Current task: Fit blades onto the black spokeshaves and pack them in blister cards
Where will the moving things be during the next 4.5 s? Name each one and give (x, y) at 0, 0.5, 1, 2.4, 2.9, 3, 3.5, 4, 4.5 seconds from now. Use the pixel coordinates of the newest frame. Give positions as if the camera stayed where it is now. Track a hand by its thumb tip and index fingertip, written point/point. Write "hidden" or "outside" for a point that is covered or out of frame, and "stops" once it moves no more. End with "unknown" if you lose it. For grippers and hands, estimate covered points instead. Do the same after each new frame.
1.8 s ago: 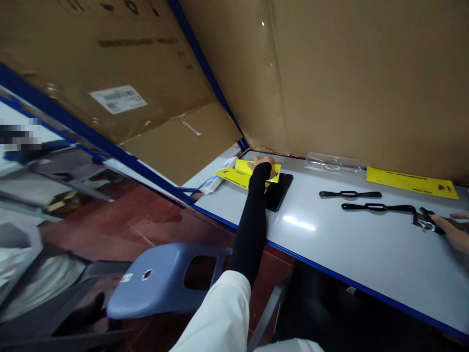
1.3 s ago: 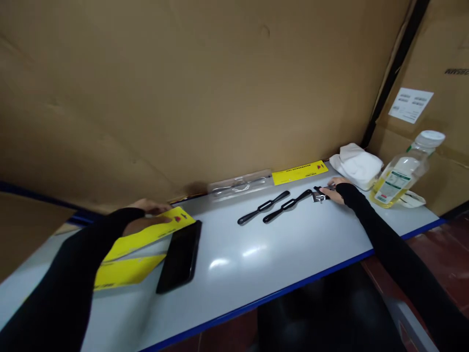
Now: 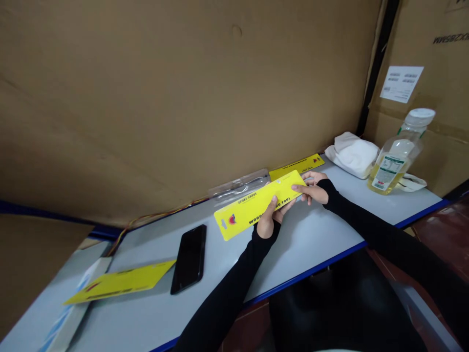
yellow backing card: (260, 204) (276, 241) (271, 238) (295, 166) stops
clear plastic blister: hidden hidden (260, 250) (248, 243) (275, 204) (276, 203) (226, 186) (239, 185) (234, 186)
black spokeshave: hidden hidden hidden (258, 229) (278, 210) (279, 209) (303, 182) (299, 190) (280, 202)
left hand: (278, 196)/(269, 180) (278, 237)/(292, 230) (278, 232)/(290, 228) (257, 222)/(276, 217) (281, 193)/(274, 199) (282, 191)/(273, 197) (229, 183)/(230, 179) (246, 198)/(245, 190) (278, 200)/(282, 196)
right hand: (287, 190)/(299, 180) (288, 210)/(286, 197) (289, 195)/(296, 194) (310, 145)/(320, 145) unknown

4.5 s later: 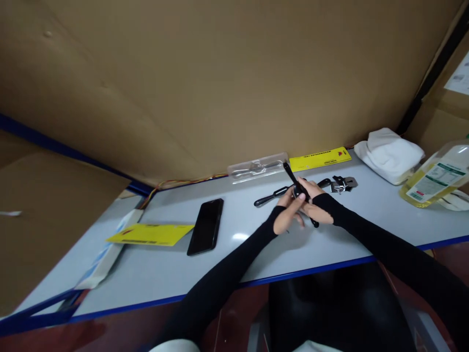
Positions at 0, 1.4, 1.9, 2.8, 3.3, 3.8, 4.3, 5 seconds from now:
left hand: (300, 191)/(302, 187) (294, 193)/(301, 188) (294, 193)/(298, 200) (299, 196)/(296, 197) stops
right hand: (295, 202)/(292, 187) (292, 189)/(302, 191) (299, 196)/(296, 198) (302, 196)/(295, 187) (311, 193)/(301, 202) (314, 197)/(302, 201) (316, 200)/(302, 199) (314, 201)/(301, 203)

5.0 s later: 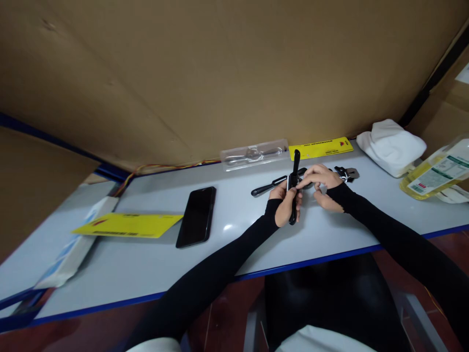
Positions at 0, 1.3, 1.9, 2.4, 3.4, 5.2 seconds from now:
metal blade and cap assembly: hidden hidden hidden hidden (302, 185) (321, 169)
left hand: (303, 186)/(298, 186) (304, 185)/(299, 185) (304, 184)/(298, 187) (301, 183)/(297, 184) (306, 186)/(302, 188) (291, 179)/(296, 182)
right hand: (318, 192)/(304, 193) (317, 188)/(308, 193) (316, 189)/(308, 194) (316, 193)/(295, 182) (303, 188)/(296, 184) (315, 173)/(325, 174)

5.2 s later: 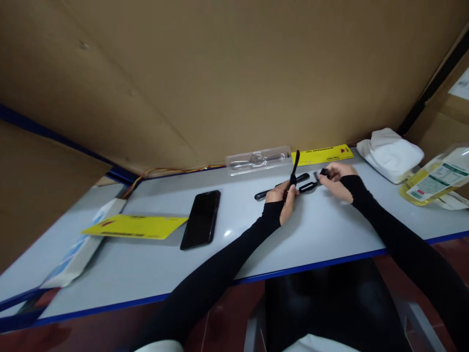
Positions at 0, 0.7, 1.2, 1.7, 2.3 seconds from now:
yellow backing card: (136, 227) (136, 227) (130, 229) (217, 222) (306, 214)
black spokeshave: (293, 183) (286, 179) (277, 178) stops
metal blade and cap assembly: (322, 175) (341, 181) (341, 182) (340, 183) hidden
left hand: (294, 184)/(298, 187) (281, 180)/(282, 179) (136, 196)/(130, 201) unknown
right hand: (317, 179)/(327, 180) (342, 184)/(347, 182) unknown

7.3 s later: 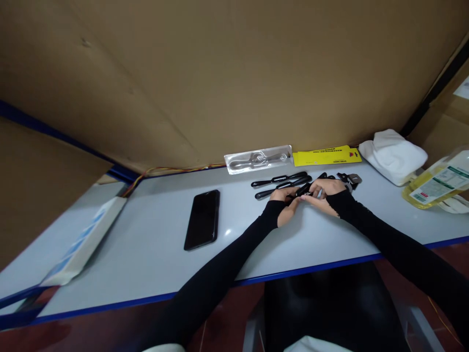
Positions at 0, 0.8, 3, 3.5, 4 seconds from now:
black spokeshave: (304, 191) (302, 184) stops
right hand: (303, 196)/(312, 195) (299, 189)/(307, 195) (309, 199)/(306, 191) (310, 201)/(310, 198) (308, 200)/(304, 188)

